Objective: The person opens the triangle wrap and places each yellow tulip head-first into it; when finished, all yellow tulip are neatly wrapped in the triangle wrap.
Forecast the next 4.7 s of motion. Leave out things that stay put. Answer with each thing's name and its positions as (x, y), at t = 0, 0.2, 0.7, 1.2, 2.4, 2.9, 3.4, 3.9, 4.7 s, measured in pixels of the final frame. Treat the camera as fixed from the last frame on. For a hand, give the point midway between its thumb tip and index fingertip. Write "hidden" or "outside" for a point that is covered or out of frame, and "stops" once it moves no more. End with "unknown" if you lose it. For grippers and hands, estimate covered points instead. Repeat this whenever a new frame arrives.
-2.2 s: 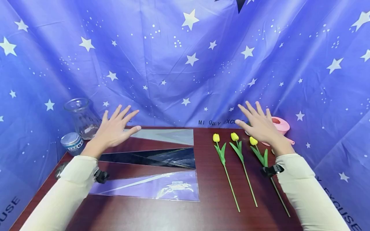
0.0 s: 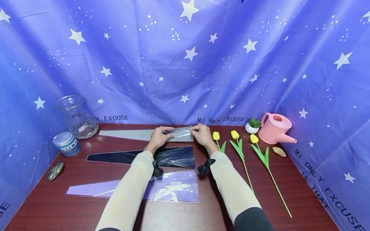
yellow tulip: (225, 166) (225, 166) (225, 166) (225, 166) (225, 166) (222, 134) (227, 123) (223, 122) (203, 128)
right hand: (192, 131) (191, 129) (207, 133) (233, 164) (229, 169) (224, 140) (227, 127) (221, 124) (201, 130)

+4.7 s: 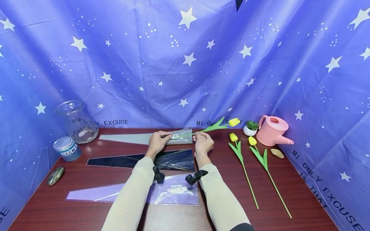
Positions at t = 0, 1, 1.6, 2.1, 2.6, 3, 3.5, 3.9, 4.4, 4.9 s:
yellow tulip: (202, 131) (195, 137) (192, 139) (192, 139) (192, 139) (191, 138) (188, 137) (182, 138) (172, 139) (168, 139)
right hand: (200, 133) (194, 136) (220, 127) (221, 132) (221, 136) (220, 135) (216, 136) (209, 137) (197, 139) (197, 139)

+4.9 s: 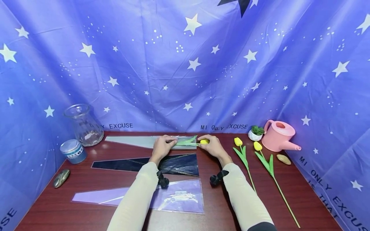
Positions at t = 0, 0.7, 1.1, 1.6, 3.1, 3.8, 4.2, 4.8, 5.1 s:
yellow tulip: (172, 142) (173, 142) (168, 142) (163, 141) (157, 142) stops
left hand: (180, 141) (180, 140) (181, 139) (180, 138) (179, 139) (176, 162) stops
right hand: (201, 143) (208, 141) (203, 139) (199, 139) (203, 152) (197, 166) (197, 164) (195, 160) (196, 160)

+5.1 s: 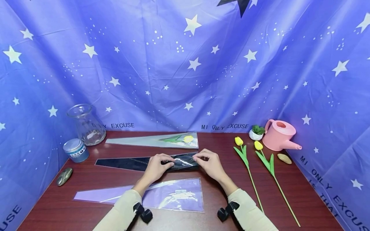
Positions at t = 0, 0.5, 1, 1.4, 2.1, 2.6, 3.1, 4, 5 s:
yellow tulip: (249, 171) (249, 171) (249, 171) (250, 172) (250, 173) (249, 157) (245, 151) (219, 153) (203, 155)
right hand: (196, 159) (218, 158) (253, 174) (255, 178) (255, 178) (251, 166) (243, 157) (217, 156) (204, 157)

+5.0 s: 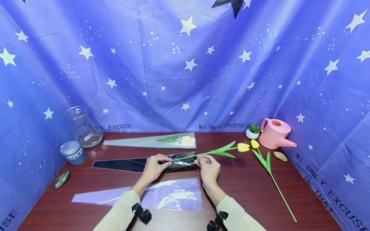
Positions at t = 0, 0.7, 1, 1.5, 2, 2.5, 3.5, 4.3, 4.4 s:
yellow tulip: (201, 155) (198, 161) (198, 161) (199, 161) (199, 161) (198, 161) (180, 162) (172, 164) (172, 164)
right hand: (201, 156) (214, 150) (235, 146) (235, 157) (233, 160) (232, 161) (212, 160) (204, 163) (204, 162)

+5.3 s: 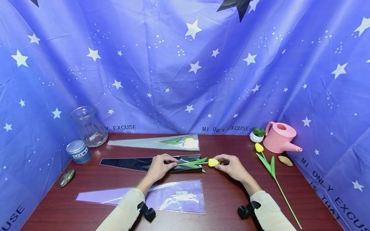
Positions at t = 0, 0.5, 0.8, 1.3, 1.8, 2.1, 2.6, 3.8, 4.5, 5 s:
yellow tulip: (175, 166) (169, 165) (164, 164) (158, 164) stops
left hand: (180, 164) (180, 163) (180, 163) (181, 163) (180, 163) (180, 163) (179, 162) (180, 193) stops
right hand: (216, 164) (210, 164) (205, 164) (199, 164) (197, 163) (206, 164) (206, 185) (203, 192) (201, 185) (217, 180)

